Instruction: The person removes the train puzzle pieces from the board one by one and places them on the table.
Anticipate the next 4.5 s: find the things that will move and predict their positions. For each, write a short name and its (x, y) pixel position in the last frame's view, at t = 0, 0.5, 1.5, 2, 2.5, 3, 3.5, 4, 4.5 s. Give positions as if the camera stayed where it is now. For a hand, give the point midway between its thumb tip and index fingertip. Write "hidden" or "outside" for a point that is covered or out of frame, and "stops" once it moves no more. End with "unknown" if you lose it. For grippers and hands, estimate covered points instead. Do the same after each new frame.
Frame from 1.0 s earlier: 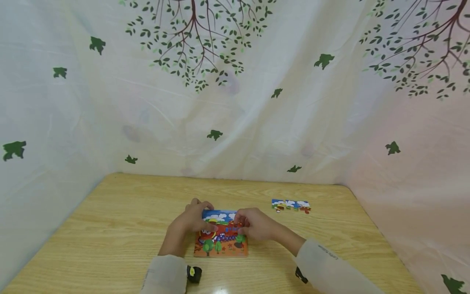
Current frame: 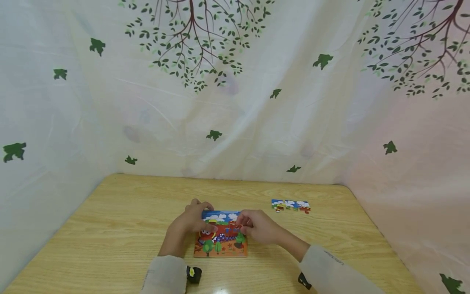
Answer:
red and green train rear puzzle piece: (235, 232) (235, 233) (235, 232) (236, 231) (236, 229) (258, 218) (283, 213) (302, 215) (308, 218)
left hand: (216, 219) (217, 220) (216, 220) (216, 220) (216, 220) (217, 219) (212, 219) (203, 227) (202, 230)
right hand: (240, 229) (237, 233) (238, 233) (239, 230) (242, 224) (264, 214) (289, 212) (307, 213) (315, 218)

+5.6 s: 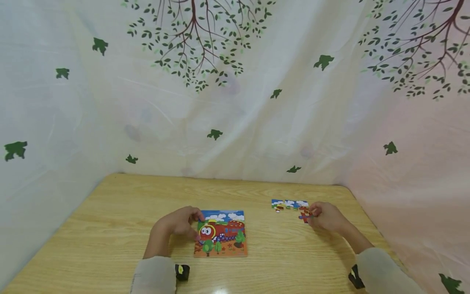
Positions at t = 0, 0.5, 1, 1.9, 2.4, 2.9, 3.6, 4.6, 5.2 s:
right hand: (308, 216) (281, 207) (251, 212) (221, 234) stops

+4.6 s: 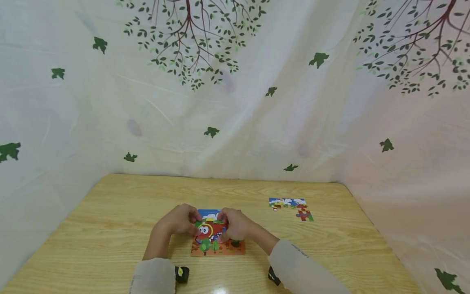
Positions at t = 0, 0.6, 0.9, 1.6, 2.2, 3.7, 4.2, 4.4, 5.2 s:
red train body puzzle piece with blue wheels: (218, 229) (219, 229) (219, 227) (217, 225) (226, 221) (281, 214) (293, 214) stops
right hand: (218, 230) (218, 229) (219, 228) (218, 219) (227, 211) (284, 207) (293, 206) stops

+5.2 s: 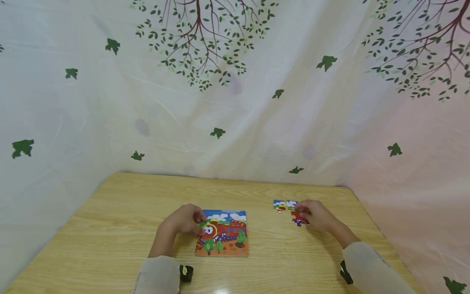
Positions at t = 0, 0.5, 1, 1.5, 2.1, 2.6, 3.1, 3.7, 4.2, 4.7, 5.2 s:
right hand: (297, 212) (297, 211) (286, 206) (266, 208) (243, 214) (225, 225) (213, 233) stops

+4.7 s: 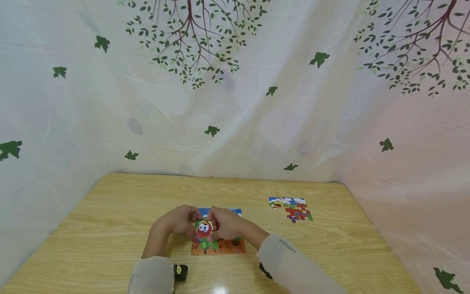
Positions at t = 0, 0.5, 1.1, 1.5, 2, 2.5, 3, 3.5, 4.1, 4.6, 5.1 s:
train face puzzle piece: (205, 229) (205, 228) (205, 228) (207, 227) (213, 223) (227, 214) (243, 210) (258, 210) (273, 210) (277, 212) (276, 212)
right hand: (209, 230) (209, 230) (211, 225) (214, 223) (218, 218) (232, 209) (248, 205) (262, 205) (278, 205) (282, 210) (280, 210)

